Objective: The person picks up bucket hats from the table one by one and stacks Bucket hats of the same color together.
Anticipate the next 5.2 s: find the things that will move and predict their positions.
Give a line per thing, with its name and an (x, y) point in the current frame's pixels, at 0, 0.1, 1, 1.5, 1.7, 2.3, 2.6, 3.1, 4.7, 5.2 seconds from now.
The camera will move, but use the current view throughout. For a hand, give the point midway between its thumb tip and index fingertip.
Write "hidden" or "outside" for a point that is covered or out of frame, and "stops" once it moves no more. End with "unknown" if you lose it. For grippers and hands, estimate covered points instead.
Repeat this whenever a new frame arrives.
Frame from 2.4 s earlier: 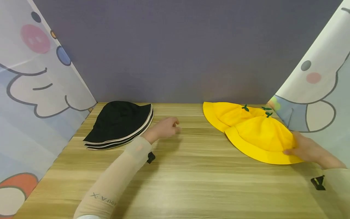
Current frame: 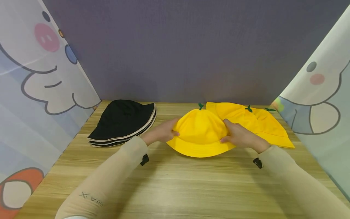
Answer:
yellow bucket hat with green sprout: (201, 133) (196, 132) (184, 140) (183, 142) (184, 142) stops
left hand: (181, 128) (178, 129) (166, 136) (169, 140) (174, 145) (176, 148) (176, 149) (176, 149) (175, 149) (191, 129)
right hand: (222, 134) (218, 134) (204, 137) (203, 142) (201, 144) (203, 146) (216, 140) (246, 130) unknown

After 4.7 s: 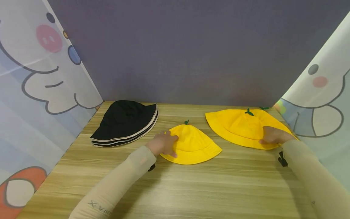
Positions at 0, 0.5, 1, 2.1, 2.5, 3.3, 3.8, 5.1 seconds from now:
yellow bucket hat with green sprout: hidden hidden (246, 127) (241, 127) (239, 128) (228, 124) (213, 126) (187, 139)
left hand: (177, 150) (193, 130) (209, 120) (215, 120) (216, 116) (203, 112) (186, 116) (160, 136)

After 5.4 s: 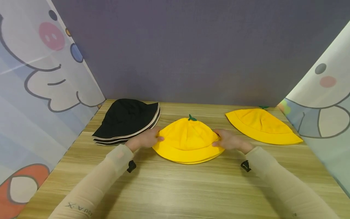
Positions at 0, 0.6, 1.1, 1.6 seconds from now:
left hand: (162, 136) (162, 139) (175, 142) (178, 148)
right hand: (213, 138) (209, 144) (205, 147) (206, 145)

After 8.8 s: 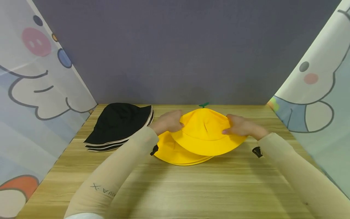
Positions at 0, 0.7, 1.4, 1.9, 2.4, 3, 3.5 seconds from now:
yellow bucket hat with green sprout: (206, 131) (184, 136) (183, 141) (183, 141) (184, 141) (190, 135) hidden
left hand: (183, 121) (159, 130) (158, 135) (161, 134) (168, 145) (177, 139) unknown
right hand: (225, 127) (205, 129) (202, 134) (202, 136) (203, 145) (206, 139) unknown

